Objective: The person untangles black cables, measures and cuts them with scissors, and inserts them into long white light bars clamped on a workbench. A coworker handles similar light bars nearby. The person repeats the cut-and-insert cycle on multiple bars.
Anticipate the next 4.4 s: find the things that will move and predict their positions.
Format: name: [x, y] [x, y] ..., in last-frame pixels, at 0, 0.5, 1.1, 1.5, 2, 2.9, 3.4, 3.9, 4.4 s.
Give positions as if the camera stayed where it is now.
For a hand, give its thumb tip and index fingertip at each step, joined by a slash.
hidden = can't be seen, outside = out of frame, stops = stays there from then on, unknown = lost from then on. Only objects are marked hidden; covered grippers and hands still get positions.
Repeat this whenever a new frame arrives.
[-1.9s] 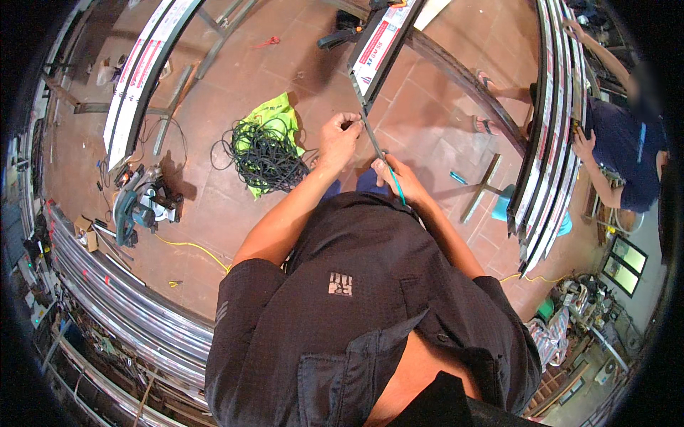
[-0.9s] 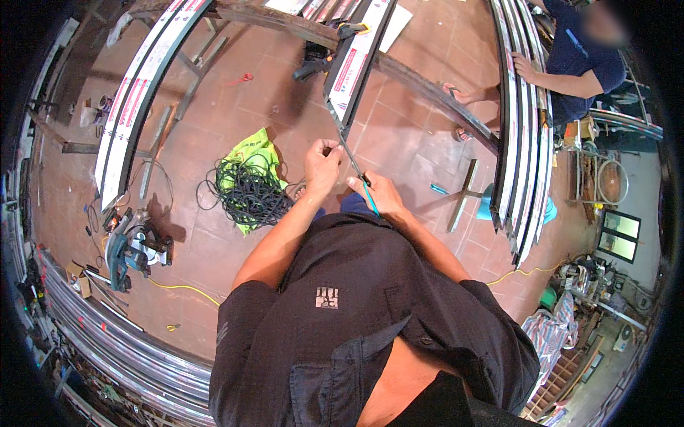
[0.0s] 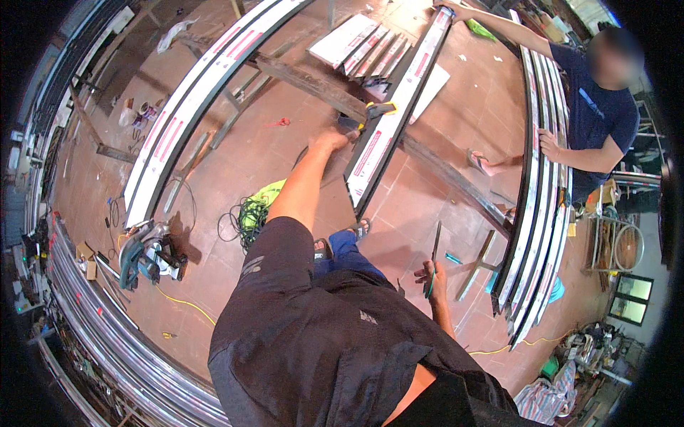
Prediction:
teal-handled scissors: [434, 262] [444, 253] [440, 287] [475, 273] [458, 265] [530, 247] hidden hidden hidden
black and yellow bar clamp: [366, 115] [368, 117] [342, 127] [267, 250] hidden hidden [295, 231] [243, 254] [199, 261]
long white and black bar: [219, 73] [219, 73] [219, 73] [219, 73] [219, 73] [219, 73] [219, 73] [219, 73] [268, 18]
left hand: [358, 135]/[337, 131] [356, 141]/[341, 157] [333, 148]/[326, 163] [268, 249]/[263, 259] [268, 276]/[272, 288] [277, 261]/[270, 272] [294, 247]/[289, 261] [271, 259]/[276, 266] [199, 282]/[215, 273]
right hand: [428, 260]/[423, 264] [440, 253]/[434, 257] [434, 284]/[432, 287] [464, 272]/[466, 266] [437, 235]/[431, 237] [519, 246]/[525, 251] [522, 176]/[523, 175] [335, 46]/[329, 52] [269, 25]/[267, 32]

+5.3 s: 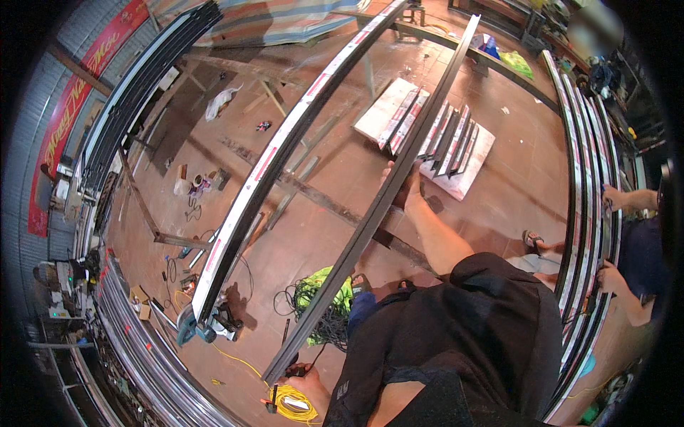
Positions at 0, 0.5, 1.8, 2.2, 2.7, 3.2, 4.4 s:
black and yellow bar clamp: [283, 380] [307, 396] [395, 260] [403, 256] [404, 258] [405, 254] [402, 251]
long white and black bar: [401, 171] [430, 178] [447, 209] [453, 200] [453, 196] [462, 181] [439, 226]
left hand: [273, 376]/[283, 368] [307, 375]/[316, 373] [378, 284]/[368, 282] [378, 271]/[371, 266] [382, 268]/[375, 258] [379, 268]/[372, 263] [370, 323]/[377, 325]
right hand: [421, 157]/[389, 157] [444, 162]/[432, 160] [440, 227]/[442, 222] [438, 233]/[450, 223] [433, 252]/[442, 240] [430, 250]/[449, 230] [430, 243]/[434, 230]

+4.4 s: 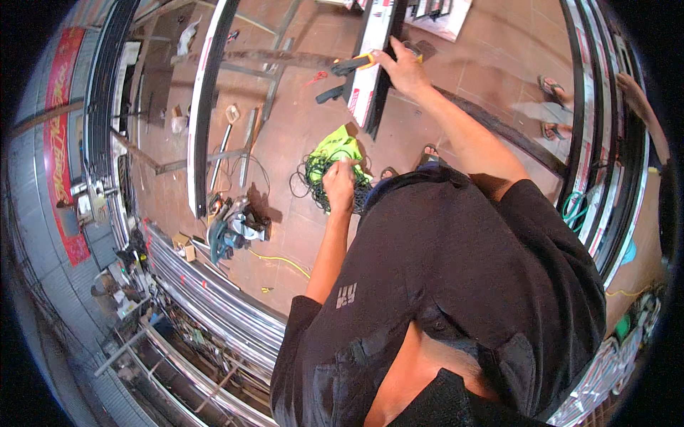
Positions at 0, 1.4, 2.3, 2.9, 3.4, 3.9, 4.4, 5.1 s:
teal-handled scissors: [577, 207] [588, 215] [331, 176] [341, 177] [461, 141] [572, 214] [577, 221] [577, 221]
black rubber cable strip: [344, 162] [358, 173] [288, 172] [294, 173] [348, 167] [372, 147] [374, 146] [377, 142]
left hand: [344, 161]/[354, 164] [357, 173]/[361, 169] [288, 175]/[296, 171] [295, 179]/[301, 178] [340, 168]/[345, 173] [370, 152]/[371, 152] [373, 146]/[376, 148] [376, 144]/[378, 150]
right hand: [376, 53]/[385, 44] [587, 205]/[581, 207] [342, 190]/[348, 177] [341, 198]/[356, 176] [449, 145]/[465, 143] [578, 210]/[580, 222] [569, 151]/[572, 153] [396, 145]/[397, 140]

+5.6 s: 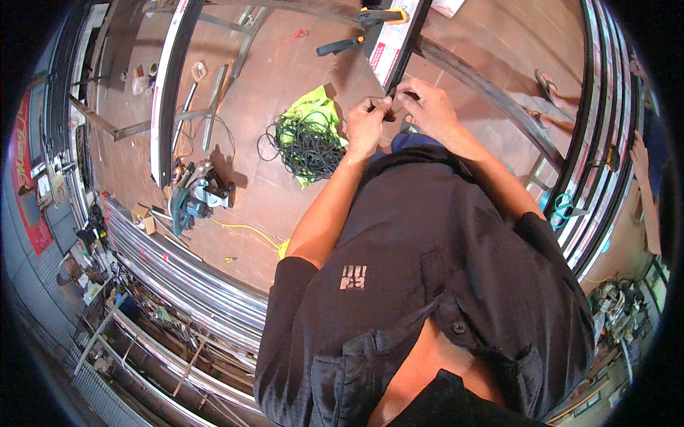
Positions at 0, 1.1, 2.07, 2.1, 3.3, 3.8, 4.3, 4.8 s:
black rubber cable strip: [390, 99] [373, 137] [400, 121] [400, 121] [397, 137] [392, 150] [363, 181] [387, 159]
left hand: [389, 100]/[390, 107] [325, 202]/[320, 200] [394, 127]/[389, 119] [395, 126]/[391, 118] [379, 158]/[371, 159] [370, 184]/[364, 183] [329, 261]/[330, 259] [358, 196]/[362, 195]
right hand: [400, 97]/[400, 93] [408, 69]/[419, 71] outside outside outside outside/[451, 0] [434, 14]/[443, 20] outside

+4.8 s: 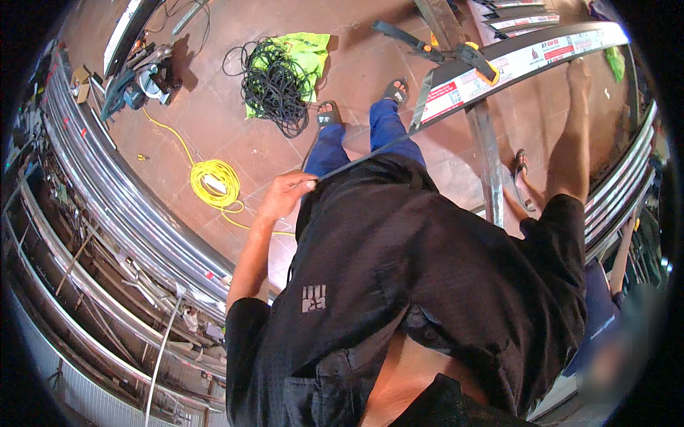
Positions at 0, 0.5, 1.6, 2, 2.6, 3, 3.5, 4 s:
black rubber cable strip: [358, 160] [377, 148] [390, 134] [390, 128] [368, 135] [388, 124] [361, 126] [363, 138]
left hand: [312, 184]/[315, 182] [352, 164]/[345, 155] [378, 143]/[377, 145] [376, 137]/[373, 138] [296, 163]/[298, 169] [364, 133]/[364, 134] [288, 159]/[292, 162] [316, 162]/[313, 157]
right hand: [574, 53]/[576, 53] [558, 69]/[560, 71] [560, 57]/[558, 61] [557, 56]/[554, 61] [493, 80]/[490, 85] [540, 59]/[536, 64] [547, 58]/[543, 61] [521, 69]/[520, 70]

